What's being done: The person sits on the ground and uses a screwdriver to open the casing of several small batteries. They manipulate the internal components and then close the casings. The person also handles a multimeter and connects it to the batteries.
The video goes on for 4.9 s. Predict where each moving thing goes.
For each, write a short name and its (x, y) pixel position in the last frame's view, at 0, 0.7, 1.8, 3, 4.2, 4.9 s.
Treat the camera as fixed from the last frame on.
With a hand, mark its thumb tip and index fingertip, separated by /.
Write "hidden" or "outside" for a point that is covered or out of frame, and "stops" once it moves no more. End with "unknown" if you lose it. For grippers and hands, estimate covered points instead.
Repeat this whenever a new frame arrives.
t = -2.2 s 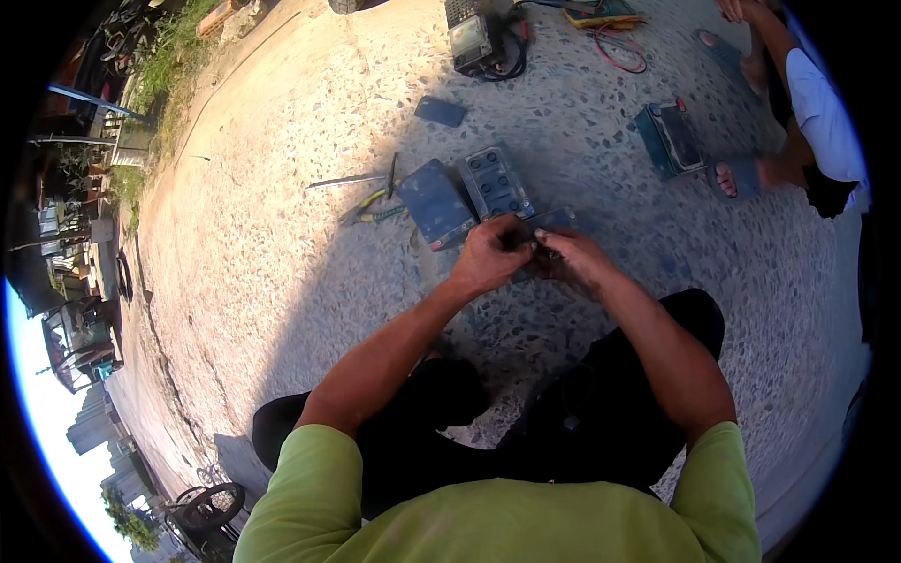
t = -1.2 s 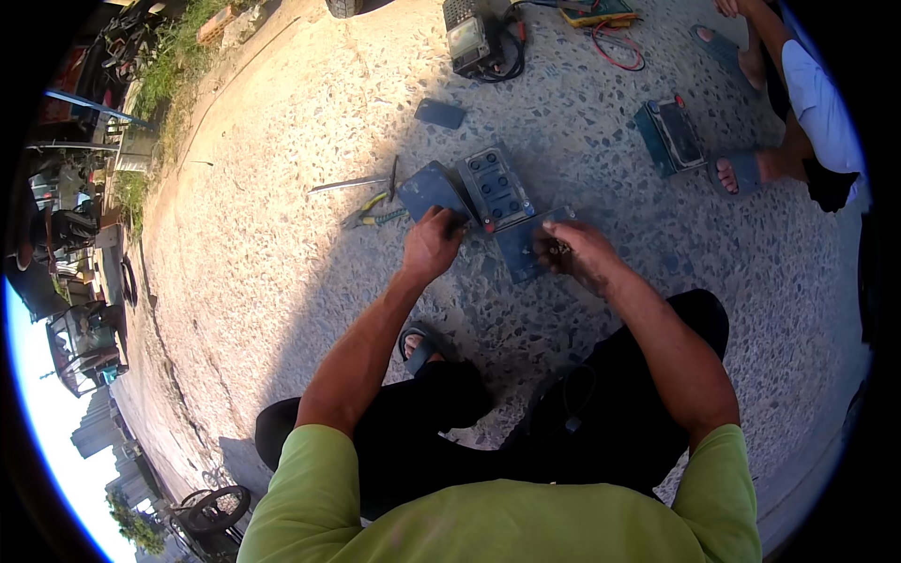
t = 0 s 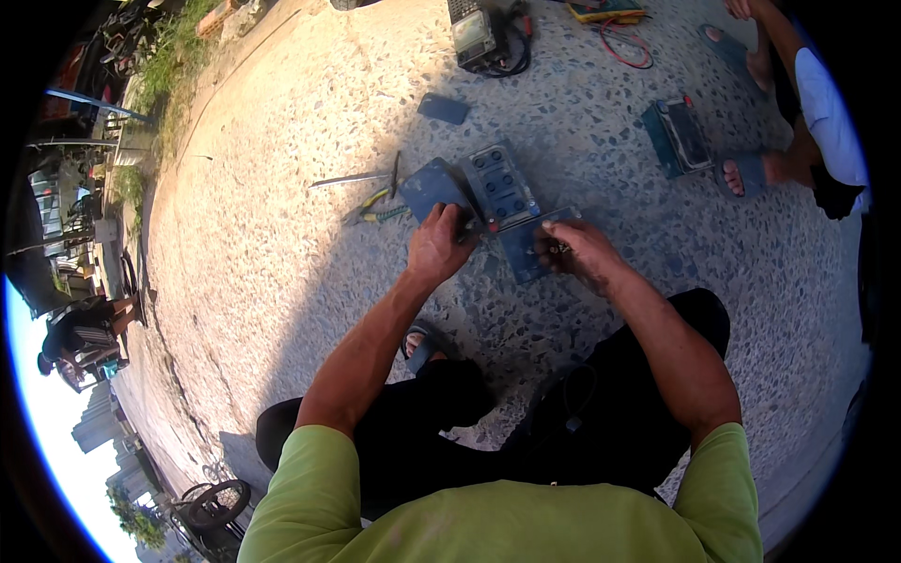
left hand: (466, 231)/(465, 223) (469, 234)/(468, 224) (489, 236)/(493, 218) (437, 247)/(432, 239) (438, 245)/(445, 236) (440, 248)/(447, 241)
right hand: (548, 222)/(539, 234) (547, 218)/(537, 232) (553, 204)/(525, 228) (532, 212)/(520, 230) stops

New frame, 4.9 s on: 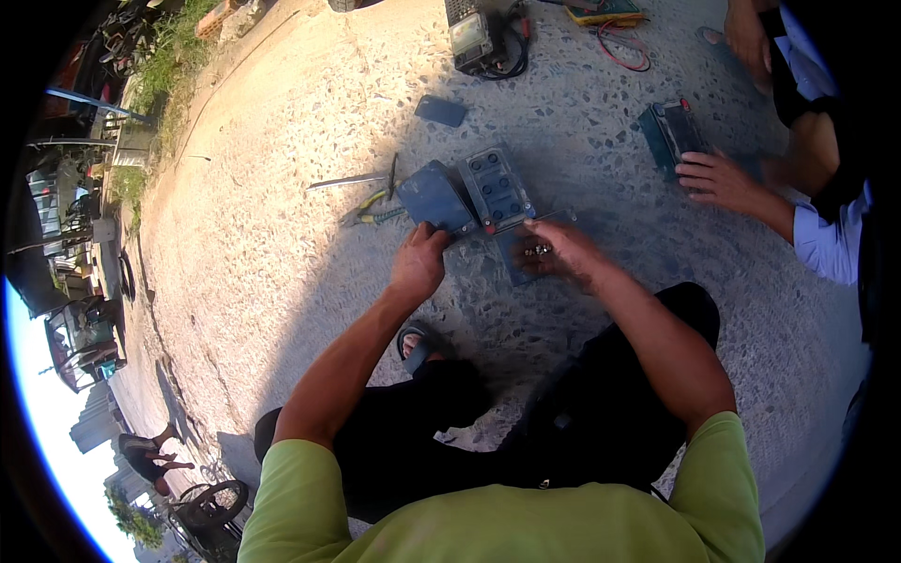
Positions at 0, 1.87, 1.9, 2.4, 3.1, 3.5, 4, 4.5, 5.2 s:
handful of small metal terminal screws: (539, 251) (536, 252) (536, 252) (536, 250) (540, 252) (545, 250) (544, 251) (542, 250) (527, 211)
left hand: (438, 250)/(444, 243) (441, 246)/(431, 243) (442, 246)/(432, 243) (443, 246)/(433, 242) (440, 247)/(431, 243) (444, 246)/(435, 239) (441, 246)/(434, 237) (482, 245)/(480, 230) (513, 218)/(522, 200)
right hand: (529, 220)/(518, 234) (527, 221)/(516, 235) (526, 221)/(516, 235) (526, 220)/(514, 234) (530, 221)/(520, 234) (534, 222)/(522, 232) (536, 222)/(524, 236) (535, 219)/(523, 234) (525, 171)/(494, 190)

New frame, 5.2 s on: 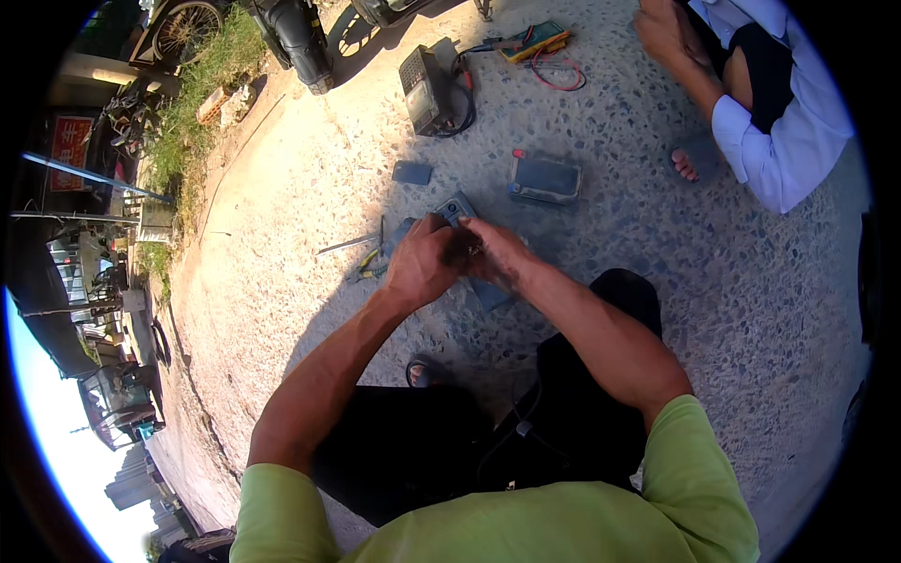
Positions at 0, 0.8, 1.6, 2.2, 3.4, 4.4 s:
dusty dark green battery with red and blue terminals: (546, 179) (547, 179) (568, 213) (568, 213) (586, 208) (453, 324)
handful of small metal terminal screws: (474, 249) (598, 276) hidden hidden hidden hidden
left hand: (460, 257)/(464, 241) (509, 157)/(513, 152) (532, 230)/(536, 229) (557, 176)/(553, 173) (580, 172)/(569, 167) (363, 330)/(382, 288)
right hand: (464, 217)/(446, 237) (599, 246)/(585, 257) (593, 238)/(586, 248) (600, 244)/(591, 259) (616, 229)/(600, 247) (414, 312)/(411, 286)

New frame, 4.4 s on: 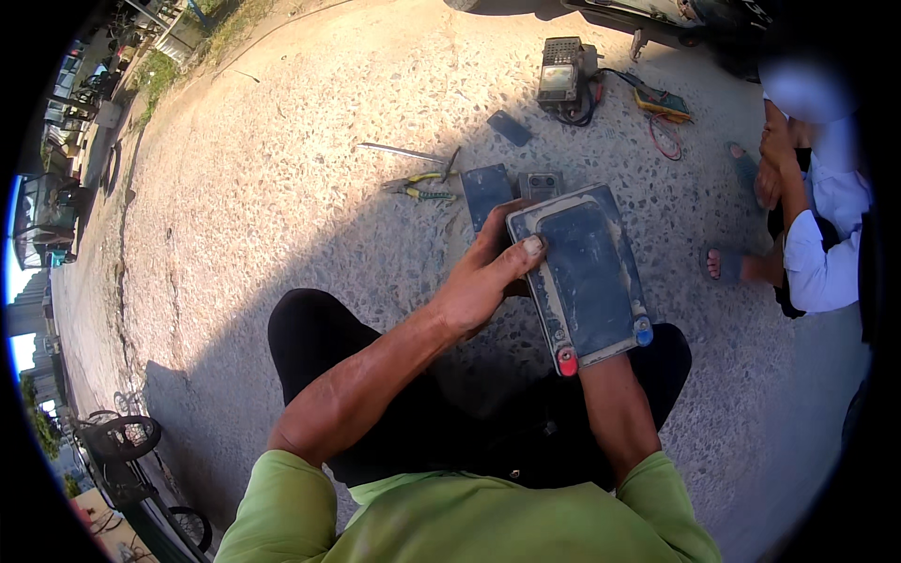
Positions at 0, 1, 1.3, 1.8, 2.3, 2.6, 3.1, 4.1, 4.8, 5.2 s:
left hand: (536, 236)/(532, 207) (507, 227)/(529, 205) (521, 243)/(539, 211) (530, 248)/(544, 217) (537, 255)/(536, 213) (561, 299)/(525, 209) (558, 316)/(526, 207) (564, 332)/(540, 213) stops
right hand: (555, 247)/(549, 222) (609, 239)/(574, 208) unknown

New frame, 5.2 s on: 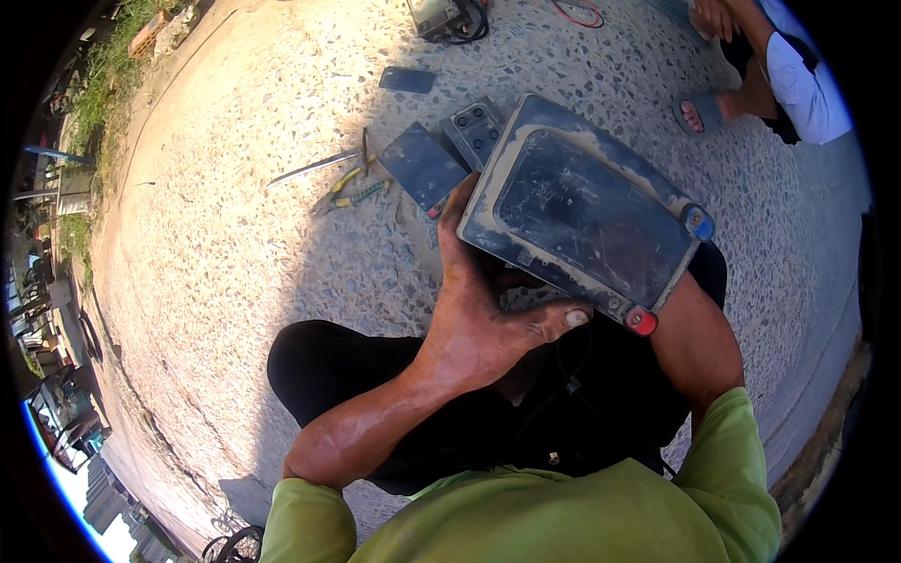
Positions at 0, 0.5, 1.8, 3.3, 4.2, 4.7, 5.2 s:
dusty dark green battery with red and blue terminals: (584, 213) (573, 210) (574, 218) (588, 220) (593, 230) (599, 230) (600, 233)
left hand: (581, 314)/(479, 184) (575, 278)/(484, 184) (505, 235)/(480, 179) (509, 244)/(479, 186) (499, 258)/(465, 191) (507, 262)/(466, 191) (524, 269)/(476, 195)
right hand: (588, 167)/(515, 159) (589, 158)/(526, 147) (576, 163)/(526, 156) (595, 179)/(548, 168) (593, 188)/(544, 174) stops

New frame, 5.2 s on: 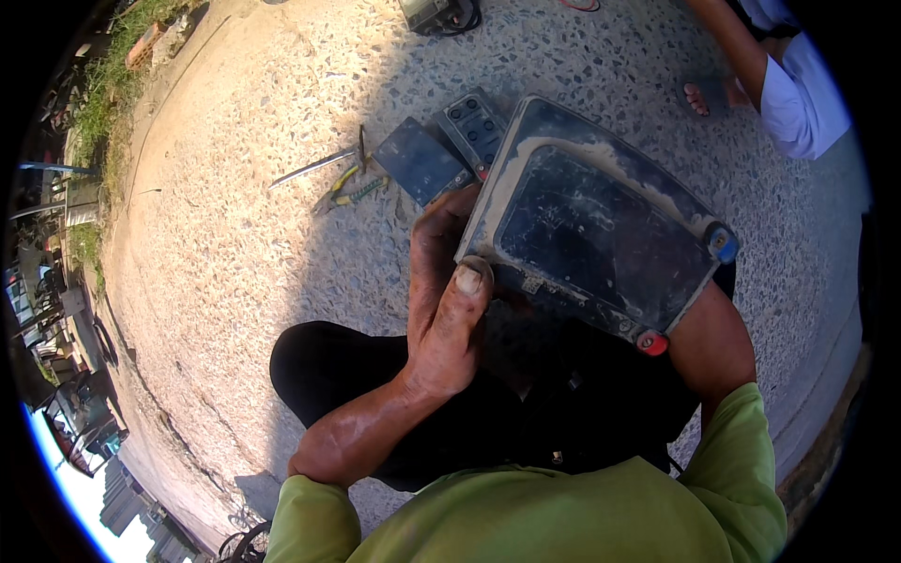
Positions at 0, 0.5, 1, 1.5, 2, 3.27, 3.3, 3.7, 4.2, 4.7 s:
dusty dark green battery with red and blue terminals: (593, 225) (591, 226) (593, 227) (590, 225) (572, 218) (583, 296) (586, 302) (570, 329) (599, 250) (603, 279)
left hand: (504, 268)/(460, 190) (506, 270)/(458, 189) (508, 274)/(460, 191) (519, 274)/(457, 190) (522, 275)/(457, 190) (457, 272)/(469, 182) (466, 276)/(475, 182) (579, 262)/(561, 190) (545, 263)/(551, 167) (540, 305)/(577, 208)
right hand: (585, 183)/(532, 166) (581, 184)/(528, 164) (583, 183)/(530, 166) (578, 184)/(527, 167) (575, 173)/(524, 162) (563, 193)/(520, 193) (561, 195)/(519, 195) (557, 197)/(516, 199) (564, 192)/(524, 198) (574, 204)/(535, 209)

